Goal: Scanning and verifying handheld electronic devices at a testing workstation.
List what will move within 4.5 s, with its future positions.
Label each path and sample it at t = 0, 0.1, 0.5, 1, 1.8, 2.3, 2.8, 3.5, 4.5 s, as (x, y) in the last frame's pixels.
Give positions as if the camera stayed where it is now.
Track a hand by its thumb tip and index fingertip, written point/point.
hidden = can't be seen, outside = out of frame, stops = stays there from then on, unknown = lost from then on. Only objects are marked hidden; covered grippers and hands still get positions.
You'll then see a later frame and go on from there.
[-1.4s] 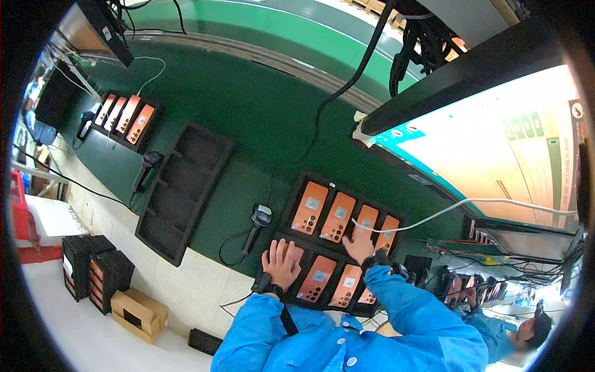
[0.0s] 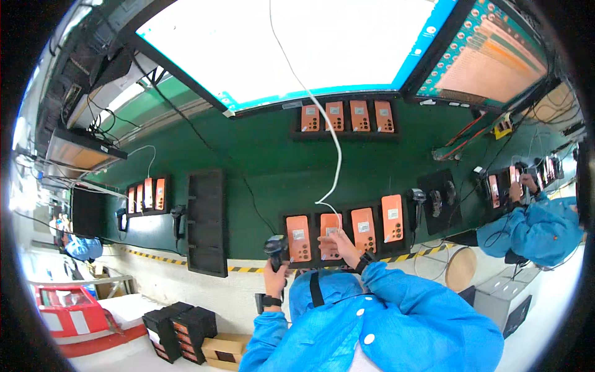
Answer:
orange smartphone: (298, 238) (298, 238) (298, 238) (298, 238) (294, 242) (297, 249) (296, 254) (295, 230) (296, 231)
black barcode scanner: (275, 254) (280, 256) (291, 254) (287, 247) (261, 225) stops
white USB cable: (330, 128) (330, 128) (330, 128) (330, 128) (300, 113) (334, 155) (284, 170) (281, 105) (281, 105)
left hand: (285, 264)/(281, 262) (288, 267)/(286, 266) (298, 262)/(295, 264) (293, 257)/(291, 257) (271, 230)/(260, 223) (297, 244)/(295, 237) (298, 246)/(298, 240) (317, 253)/(314, 239) (316, 247)/(312, 240)
right hand: (332, 233)/(325, 238) (326, 232)/(318, 236) (309, 230)/(307, 231) (301, 230)/(301, 230) (294, 233)/(306, 228) (308, 229)/(304, 231) (302, 243)/(303, 240) (393, 203)/(401, 198) (405, 208)/(414, 211)

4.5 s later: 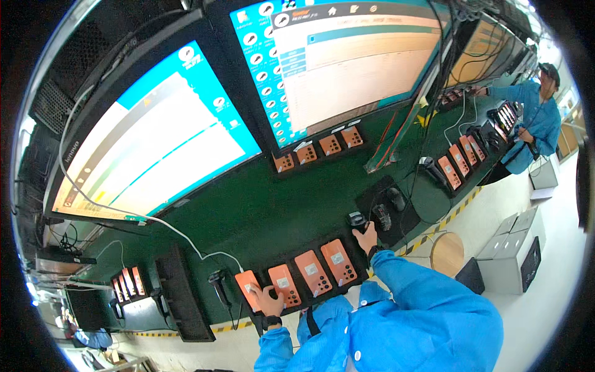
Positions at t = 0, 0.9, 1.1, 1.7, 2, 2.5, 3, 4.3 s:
orange smartphone: (312, 272) (312, 272) (312, 272) (312, 272) (312, 272) (312, 272) (312, 273) (310, 291)
black barcode scanner: (360, 226) (329, 272) (327, 275) (336, 277) (335, 274) (345, 256) (352, 229) (344, 239)
left hand: (279, 295)/(273, 289) (283, 294)/(277, 289) (284, 293)/(277, 288) (283, 293)/(273, 285) (285, 293)/(277, 287) (283, 287)/(278, 283) (315, 272)/(301, 266) (311, 284)/(306, 276)
right hand: (354, 230)/(365, 228) (327, 277)/(331, 266) (325, 280)/(331, 270) (333, 283)/(337, 275) (333, 279)/(336, 272) (342, 261)/(347, 256) (357, 228)/(361, 231) (315, 274)/(316, 272)

